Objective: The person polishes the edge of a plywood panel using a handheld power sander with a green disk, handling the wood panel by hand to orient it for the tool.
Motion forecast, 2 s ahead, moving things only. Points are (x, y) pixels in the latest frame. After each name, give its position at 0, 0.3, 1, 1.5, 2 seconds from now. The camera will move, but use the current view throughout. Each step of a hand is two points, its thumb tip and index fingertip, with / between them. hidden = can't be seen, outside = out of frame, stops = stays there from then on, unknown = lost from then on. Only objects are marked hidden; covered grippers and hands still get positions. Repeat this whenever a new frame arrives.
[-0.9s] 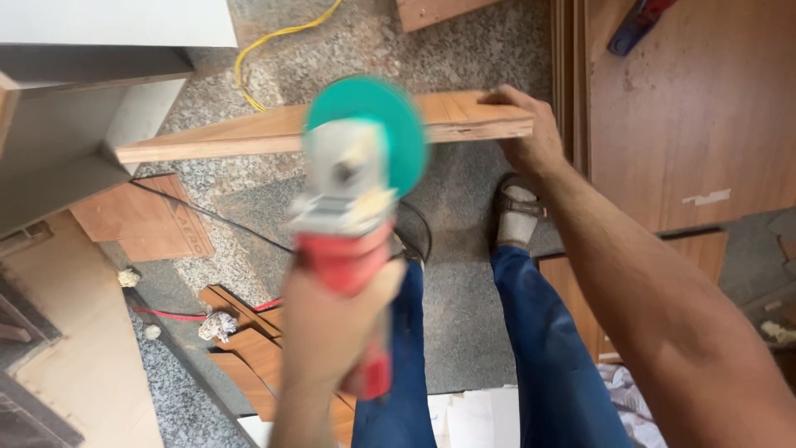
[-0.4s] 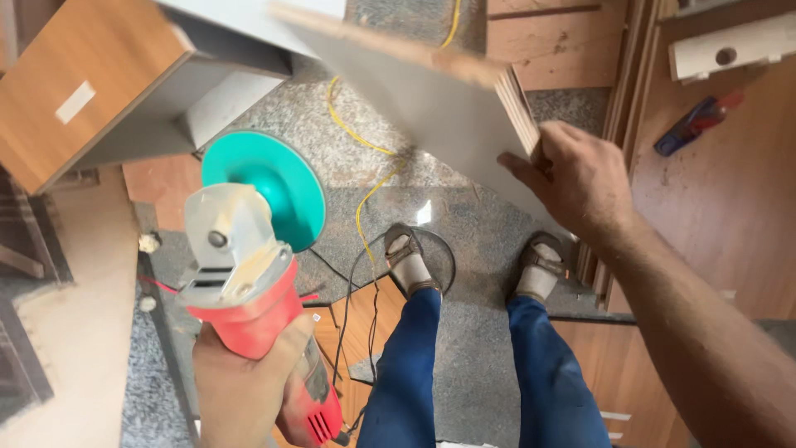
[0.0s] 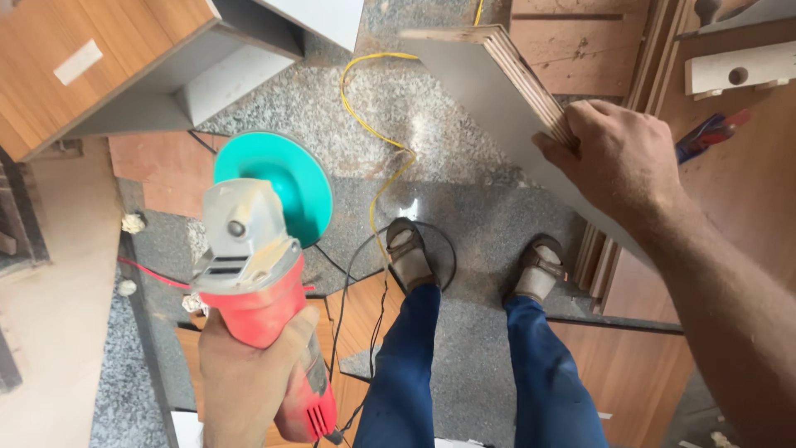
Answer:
red power sander with green disk: (259, 280) (303, 247) (367, 140) (396, 135) (383, 127)
plywood panel: (512, 115) (464, 105) (512, 122) (516, 130) (511, 126)
left hand: (307, 310)/(277, 283) (341, 275)/(311, 246) (393, 172)/(367, 142) (416, 180)/(387, 150) (404, 175)/(374, 146)
right hand: (537, 141)/(574, 147) (475, 121)/(503, 110) (517, 134)/(549, 124) (515, 140)/(549, 134) (517, 140)/(546, 130)

